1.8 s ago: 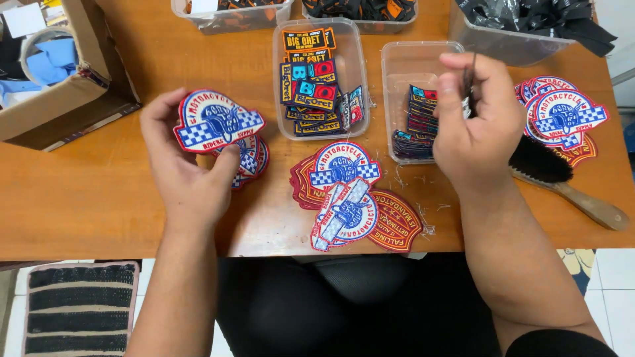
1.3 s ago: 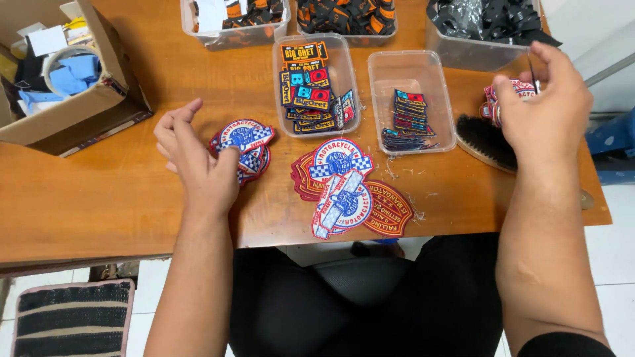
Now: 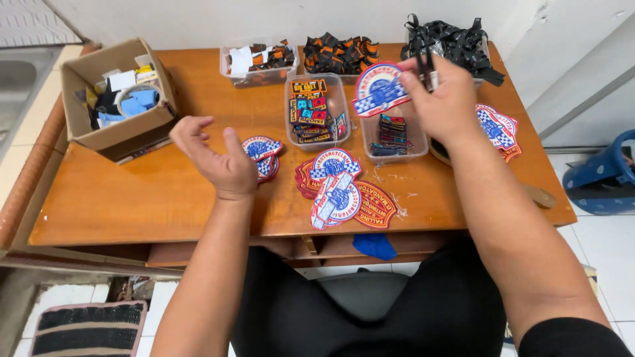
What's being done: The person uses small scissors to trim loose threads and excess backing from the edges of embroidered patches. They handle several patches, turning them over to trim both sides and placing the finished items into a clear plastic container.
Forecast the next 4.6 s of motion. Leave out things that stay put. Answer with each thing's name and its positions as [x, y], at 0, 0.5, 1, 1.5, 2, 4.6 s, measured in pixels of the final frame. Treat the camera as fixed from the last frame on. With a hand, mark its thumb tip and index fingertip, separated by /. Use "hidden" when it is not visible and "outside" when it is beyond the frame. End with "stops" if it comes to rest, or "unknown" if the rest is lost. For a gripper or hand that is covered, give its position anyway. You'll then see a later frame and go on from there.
small black thread snips: [428, 69] [402, 90] [404, 99] [404, 84] [393, 87] [417, 91]
red, white and blue motorcycle patch: [383, 89] [354, 106] [350, 113] [350, 107] [351, 107] hidden
left hand: [225, 134]/[213, 121] [340, 98]/[342, 89] [344, 102]/[336, 79] [345, 101]/[346, 84] [342, 100]/[347, 81] [265, 157]/[258, 130]
right hand: [403, 77]/[400, 69] [378, 95]/[371, 87] [378, 99]/[374, 87] [404, 90]/[397, 77] [393, 94]/[392, 74] [406, 101]/[409, 94]

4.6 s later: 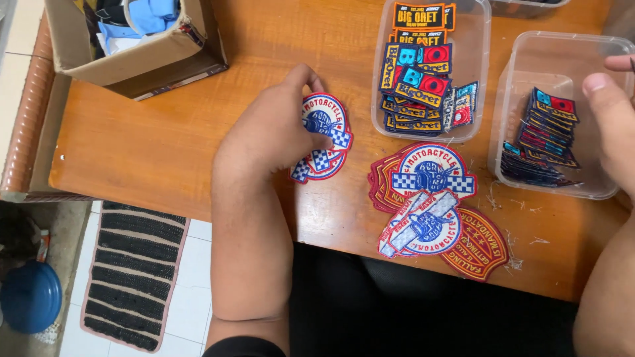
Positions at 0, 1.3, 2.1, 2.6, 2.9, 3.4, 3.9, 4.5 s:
small black thread snips: [631, 65] [517, 157] outside outside [621, 121] [629, 134] outside outside
red, white and blue motorcycle patch: [321, 121] [394, 37] [511, 77] [520, 94] [526, 77] [531, 80] [496, 62] [492, 60]
red, white and blue motorcycle patch: [322, 159] [475, 45] [592, 94] [600, 82] [518, 134] [527, 132] [591, 49] [592, 59]
red, white and blue motorcycle patch: [306, 172] [526, 54] outside outside [593, 79] [598, 83] outside outside
left hand: [324, 148]/[319, 100] [424, 31]/[406, 21] [496, 87]/[466, 121] [480, 94]/[464, 122] [508, 100]/[493, 39] [515, 101]/[513, 29] [478, 78]/[484, 5] [464, 71]/[489, 1]
right hand: [595, 82]/[604, 66] [489, 146]/[494, 118] outside outside [565, 106]/[597, 51] [562, 120]/[622, 48] outside outside

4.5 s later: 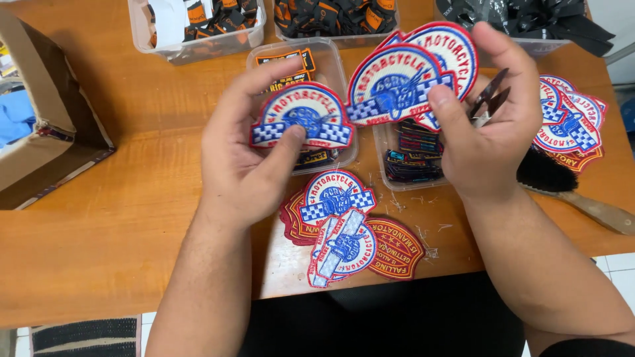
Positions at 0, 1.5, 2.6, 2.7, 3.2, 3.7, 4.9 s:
small black thread snips: [487, 101] [453, 166] [414, 169] [423, 168] [436, 144] [458, 156] [442, 178]
red, white and blue motorcycle patch: [302, 117] [265, 88] [204, 84] [243, 90] [314, 128] [313, 126] [332, 182]
red, white and blue motorcycle patch: [397, 87] [345, 124] [300, 121] [329, 133] [370, 134] [368, 139] [320, 124]
red, white and blue motorcycle patch: [444, 55] [395, 155] [332, 222] stops
left hand: [297, 123]/[291, 67] [293, 114]/[268, 83] [256, 111]/[201, 77] [289, 119]/[242, 84] [335, 145]/[336, 133] [331, 145]/[336, 136] [327, 167]/[326, 171]
right hand: [440, 86]/[483, 36] [403, 144]/[412, 150] [368, 164]/[385, 131] [379, 148]/[400, 126] [395, 135]/[408, 88] [413, 140]/[420, 89] [388, 176]/[396, 152]

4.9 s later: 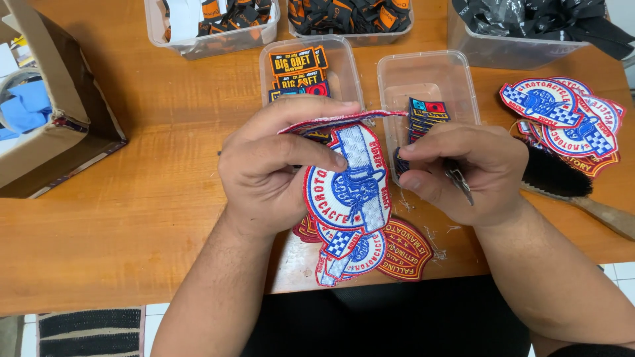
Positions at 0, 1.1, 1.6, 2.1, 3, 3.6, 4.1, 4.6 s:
small black thread snips: [457, 179] [456, 166] [462, 147] [416, 147] [402, 150] stops
red, white and blue motorcycle patch: [349, 180] [320, 155] [386, 177] [372, 176] [365, 172] hidden hidden hidden
red, white and blue motorcycle patch: [339, 121] [382, 135] [382, 143] [386, 137] [380, 138] stops
left hand: [345, 165]/[343, 169] [341, 141]/[330, 148] [370, 151]/[366, 143] [353, 135]/[369, 151] [345, 146]/[371, 139] [351, 140]/[373, 140] [351, 140]/[373, 137] [351, 143]/[370, 145]
right hand: [402, 176]/[411, 152] [418, 146]/[436, 99] [430, 128]/[441, 101] [409, 151]/[423, 123] [397, 149]/[406, 127] stops

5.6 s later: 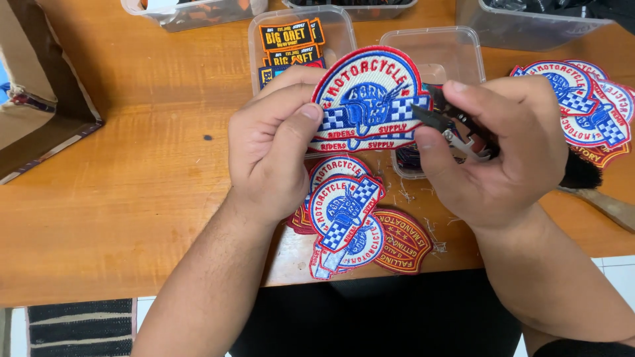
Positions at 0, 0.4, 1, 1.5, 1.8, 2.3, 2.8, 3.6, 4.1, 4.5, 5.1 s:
small black thread snips: [449, 123] [407, 130] [406, 129] [412, 127] stops
red, white and blue motorcycle patch: [365, 143] [340, 140] [340, 140] [345, 142] [343, 140] [348, 141] stops
red, white and blue motorcycle patch: [368, 96] [364, 81] [363, 81] [364, 76] [364, 76] [368, 77] [366, 79] [370, 76] stops
left hand: [313, 104]/[346, 104] [305, 101]/[339, 88] [305, 105]/[342, 90] [307, 104]/[339, 91] [317, 106]/[335, 89] [321, 108]/[340, 88] [321, 110]/[340, 89] [323, 109]/[341, 89] [321, 110]/[341, 92] stops
right hand: [424, 127]/[453, 95] [387, 132]/[407, 105] [387, 131]/[407, 105] [394, 134]/[413, 106] [392, 133]/[411, 109] [394, 133]/[414, 109] [392, 133]/[413, 109] [396, 133]/[417, 108] [396, 135]/[420, 112] stops

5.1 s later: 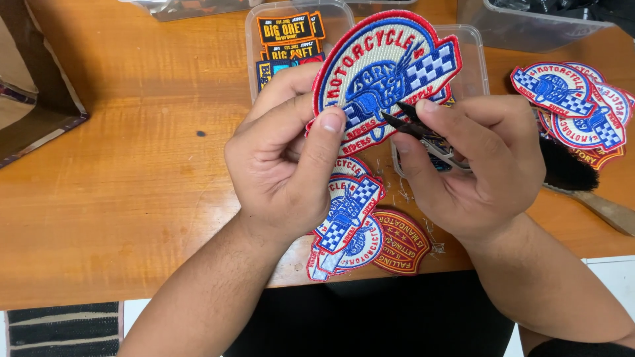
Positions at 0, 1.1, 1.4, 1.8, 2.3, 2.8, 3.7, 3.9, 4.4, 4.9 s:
small black thread snips: [421, 130] [423, 128] [423, 128] [424, 127] [419, 127] [413, 122] [405, 123] stops
red, white and blue motorcycle patch: [359, 144] [361, 149] [362, 151] [372, 146] [375, 143] [381, 141] [420, 106] stops
left hand: [330, 112]/[352, 92] [328, 112]/[351, 105] [327, 111]/[348, 112] [331, 118]/[347, 127] [327, 111]/[344, 121] [331, 113]/[349, 122] [323, 109]/[343, 119] [323, 113]/[344, 120] [324, 114]/[344, 121] [326, 115]/[349, 119]
right hand: [402, 134]/[430, 110] [409, 138]/[434, 111] [408, 143]/[431, 110] [414, 140]/[439, 113] [412, 137]/[433, 108] [413, 132]/[427, 114] [408, 138]/[423, 116] stops

